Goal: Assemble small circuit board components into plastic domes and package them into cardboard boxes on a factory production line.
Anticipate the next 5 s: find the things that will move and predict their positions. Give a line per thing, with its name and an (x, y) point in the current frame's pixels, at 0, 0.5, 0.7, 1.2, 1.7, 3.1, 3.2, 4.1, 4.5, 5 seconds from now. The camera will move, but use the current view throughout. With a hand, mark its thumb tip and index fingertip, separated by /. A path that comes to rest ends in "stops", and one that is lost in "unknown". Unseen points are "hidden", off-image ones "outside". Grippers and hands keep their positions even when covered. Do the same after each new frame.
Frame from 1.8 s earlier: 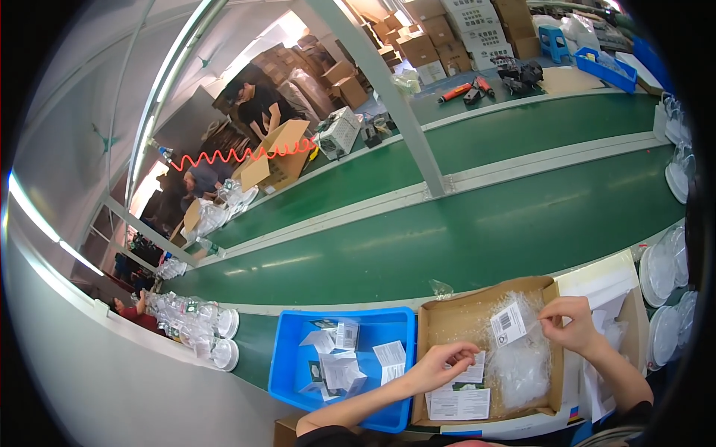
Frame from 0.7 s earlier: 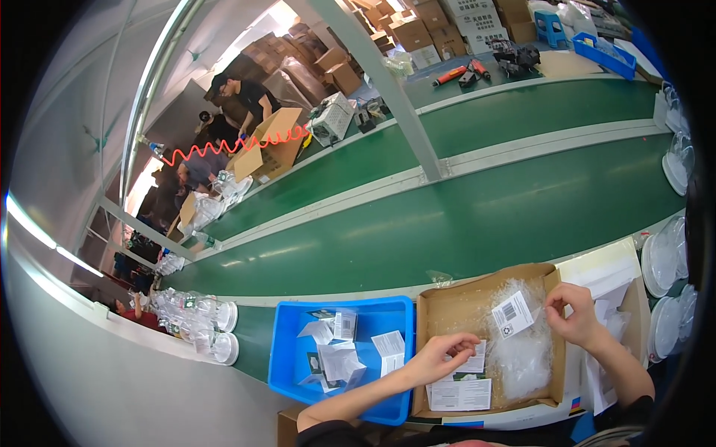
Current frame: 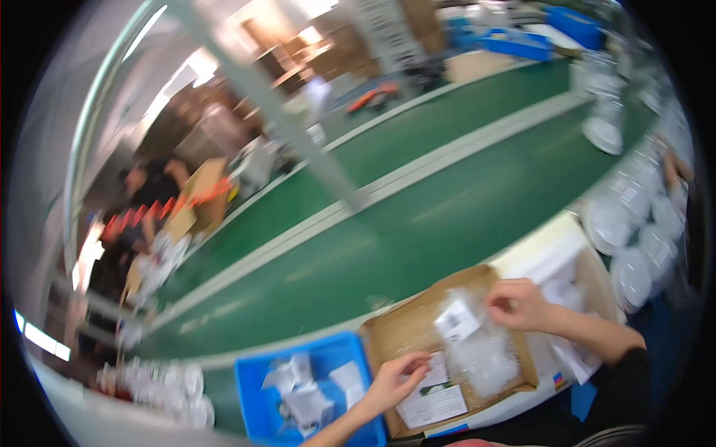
left hand: (423, 370)/(428, 356) (402, 365)/(405, 355) (405, 365)/(407, 355) (409, 371)/(412, 361) (427, 368)/(432, 356) stops
right hand: (491, 312)/(493, 307) (472, 310)/(474, 307) (475, 308)/(477, 307) (476, 311)/(475, 305) (494, 301)/(496, 301) stops

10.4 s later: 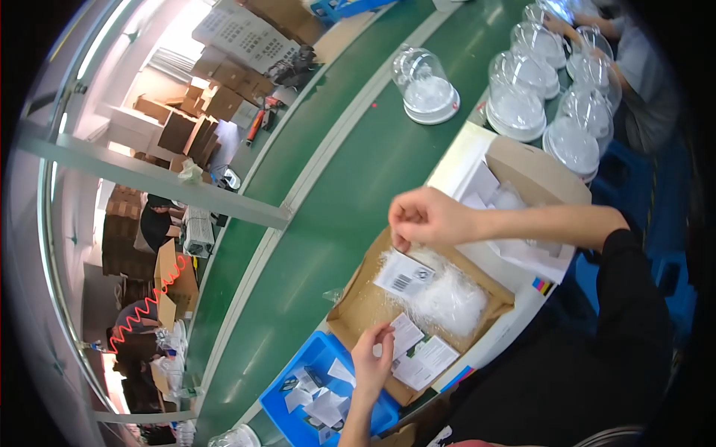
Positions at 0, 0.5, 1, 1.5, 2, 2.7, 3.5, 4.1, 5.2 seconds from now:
green and white barcode tag with plastic loop: (403, 276) (345, 289) (382, 220) (397, 87) (396, 85) hidden hidden hidden hidden
clear plastic dome with white base: (425, 86) (425, 86) (425, 86) (425, 86) (425, 86) (380, 122) (384, 132) (287, 121) (256, 164)
left hand: (388, 335)/(387, 326) (371, 316)/(327, 278) (378, 217)/(365, 194) (378, 80)/(377, 72) (375, 71)/(379, 73) (385, 73)/(381, 69) (389, 86)/(387, 81) (266, 114)/(261, 114) (303, 173)/(287, 165)
right hand: (398, 230)/(398, 232) (363, 234)/(364, 243) (395, 172)/(398, 173) (397, 51)/(401, 51) (393, 61)/(398, 64) (393, 73)/(400, 79) (399, 72)/(405, 80) (521, 241)/(511, 233) (548, 244)/(544, 238)

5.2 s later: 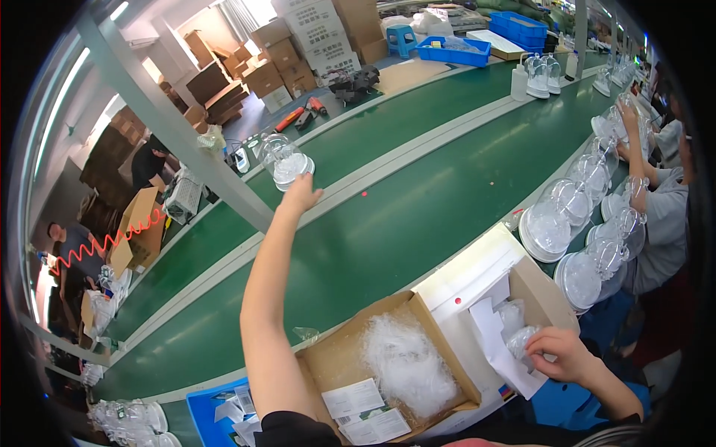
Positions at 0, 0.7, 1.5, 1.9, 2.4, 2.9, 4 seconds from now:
clear plastic dome with white base: (286, 163) (141, 302) stops
left hand: (323, 192)/(311, 176) (395, 346)/(408, 329) (413, 348)/(423, 325) (404, 345)/(410, 319) (400, 340)/(399, 309) (393, 332)/(385, 299) (345, 345)/(320, 317)
right hand: (533, 360)/(532, 354) (451, 352)/(449, 346) (387, 354)/(392, 347) (378, 357)/(383, 352) (377, 355)/(384, 354) (384, 337)/(384, 331) (385, 356)/(374, 337)

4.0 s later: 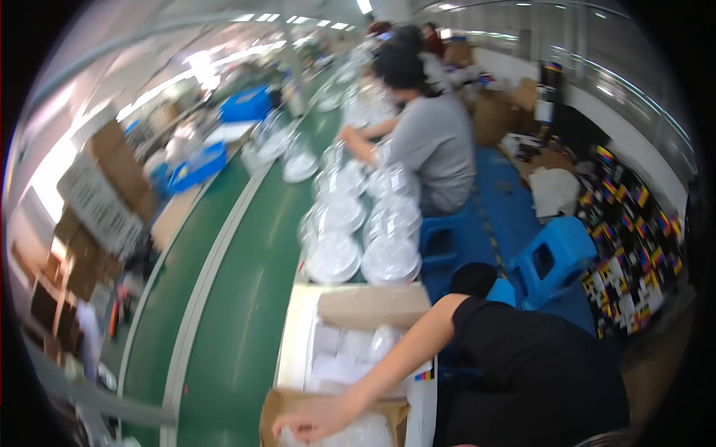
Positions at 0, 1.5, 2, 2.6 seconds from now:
green and white folded tag: hidden outside outside (332, 446)
left hand: outside outside outside (327, 439)/(316, 431)
right hand: (303, 440)/(282, 435) (311, 417)/(307, 421) (307, 420)/(305, 420) (320, 425)/(317, 424)

